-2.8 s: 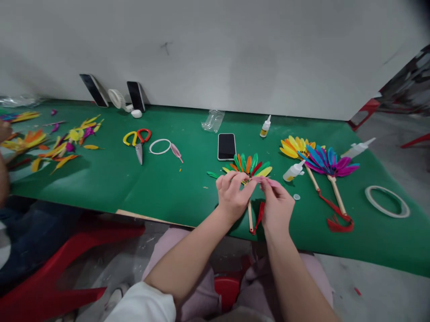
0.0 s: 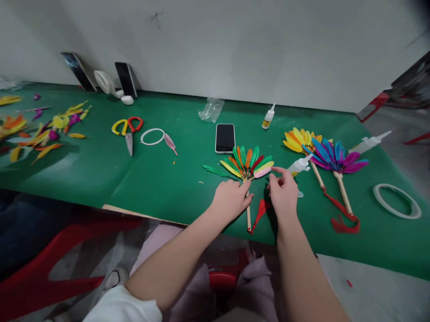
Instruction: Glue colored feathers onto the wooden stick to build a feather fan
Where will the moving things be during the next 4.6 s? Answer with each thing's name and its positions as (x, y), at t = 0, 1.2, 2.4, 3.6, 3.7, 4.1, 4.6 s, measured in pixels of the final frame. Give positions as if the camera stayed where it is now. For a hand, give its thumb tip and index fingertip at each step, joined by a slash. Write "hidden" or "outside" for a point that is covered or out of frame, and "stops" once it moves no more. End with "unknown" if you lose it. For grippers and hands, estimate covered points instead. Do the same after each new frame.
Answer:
pink feather: (169, 141) (169, 141) (189, 158) (233, 173) (232, 178) (230, 186) (230, 191)
green feather: (212, 169) (212, 169) (212, 169) (218, 172) (219, 173) (222, 172) (224, 174)
left hand: (253, 196)/(250, 184) (219, 163)/(212, 172) (180, 147)/(178, 152) (215, 157)/(215, 159) (211, 156)/(211, 160) (218, 162)/(219, 161) (221, 163)/(220, 165)
right hand: (272, 175)/(271, 169) (269, 173)/(269, 177) (273, 173)/(267, 175) (246, 183)/(243, 185) (246, 184)/(243, 183) (252, 188)/(250, 183) (253, 190)/(251, 187)

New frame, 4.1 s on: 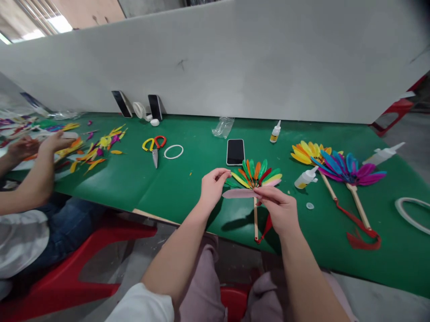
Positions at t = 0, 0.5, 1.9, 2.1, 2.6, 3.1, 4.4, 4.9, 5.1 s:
pink feather: (239, 193) (240, 197) (267, 170) (263, 171) (263, 171) (288, 166) (275, 166) (264, 169) (250, 175)
green feather: (233, 182) (235, 184) (240, 184) (239, 186) (240, 187) (239, 186) (213, 170) (205, 170) (205, 170)
left hand: (229, 173)/(230, 173) (232, 174)/(231, 176) (242, 182)/(240, 183) (240, 182)/(238, 180) (240, 183)/(242, 181) (233, 175)/(236, 177) (206, 168)/(208, 167) (252, 181)/(256, 177) (264, 187)/(266, 184)
right hand: (259, 196)/(257, 191) (260, 198)/(258, 195) (273, 182)/(273, 179) (270, 183)/(270, 180) (269, 183)/(271, 179) (287, 180)/(287, 181) (281, 180)/(280, 181) (273, 182)/(273, 183) (263, 185)/(264, 186)

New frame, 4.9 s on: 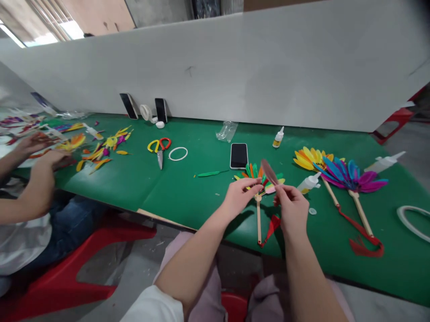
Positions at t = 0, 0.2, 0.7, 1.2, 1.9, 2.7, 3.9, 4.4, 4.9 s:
pink feather: (269, 174) (255, 179) (247, 176) (241, 176) (241, 206) (262, 229) (272, 244) stops
white glue bottle with yellow label: (308, 184) (308, 184) (308, 184) (308, 184) (309, 183) (350, 165) (306, 185) stops
left hand: (257, 185)/(259, 181) (268, 191)/(270, 188) (257, 185)/(256, 186) (252, 182)/(250, 183) (247, 197)/(250, 194) (262, 224)/(271, 218) (275, 237)/(281, 235) stops
right hand: (276, 186)/(277, 188) (267, 189)/(268, 190) (260, 192)/(259, 190) (261, 193)/(260, 191) (298, 187)/(309, 186) (365, 167)/(364, 159) (320, 176)/(303, 178) (315, 177)/(300, 178) (314, 178)/(300, 178)

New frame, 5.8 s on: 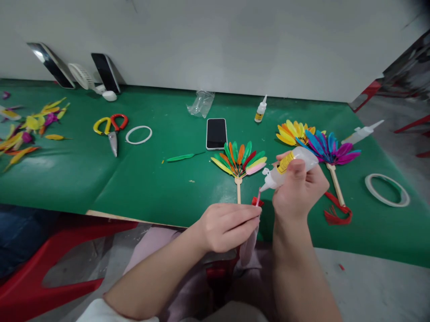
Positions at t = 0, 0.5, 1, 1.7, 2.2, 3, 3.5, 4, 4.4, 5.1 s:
white glue bottle with yellow label: (288, 167) (287, 167) (287, 167) (300, 167) (288, 168) (285, 168) (285, 168) (285, 167) (286, 167) (301, 157)
right hand: (299, 159)/(282, 158) (297, 160)/(281, 157) (295, 160)/(280, 158) (310, 157)/(293, 155) (295, 160)/(279, 160) (286, 160)/(277, 164) (284, 159)/(278, 165) (282, 157)/(278, 163) (280, 158)/(277, 162) (308, 148)/(304, 145)

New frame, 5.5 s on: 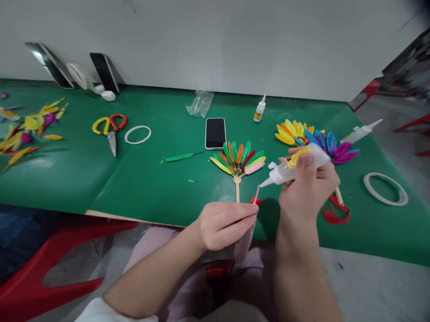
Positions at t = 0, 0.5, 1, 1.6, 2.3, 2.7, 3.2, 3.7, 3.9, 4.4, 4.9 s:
pink feather: (245, 239) (247, 239) (236, 227) (203, 166) (214, 170) (211, 164) (213, 162) stops
white glue bottle with yellow label: (297, 165) (292, 164) (288, 161) (333, 151) (292, 163) (289, 164) stops
left hand: (248, 227)/(257, 223) (253, 228)/(258, 224) (239, 212)/(248, 207) (215, 166)/(212, 164) (216, 168)/(214, 164) (217, 163)/(210, 160) (216, 163)/(207, 151) stops
right hand: (308, 152)/(293, 152) (290, 155)/(286, 154) (285, 153)/(286, 150) (328, 151)/(327, 150) (284, 167)/(293, 159) (280, 168)/(291, 162) (287, 186)/(291, 186) (258, 188)/(262, 195) (255, 187)/(259, 194) (244, 183)/(236, 178) (244, 183)/(236, 179)

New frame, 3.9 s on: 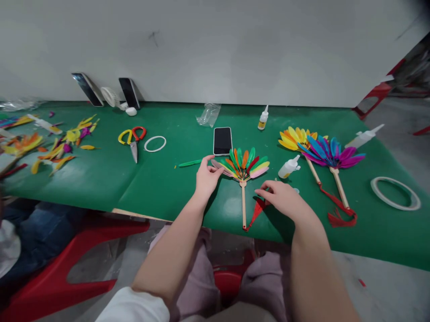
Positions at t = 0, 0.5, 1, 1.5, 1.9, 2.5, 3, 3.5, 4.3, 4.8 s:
right hand: (258, 189)/(262, 196) (248, 185)/(241, 181) (248, 186)/(241, 182) (247, 185)/(240, 183) (247, 185)/(241, 183) (248, 183)/(243, 180) (246, 185)/(239, 180) (246, 186)/(239, 181) stops

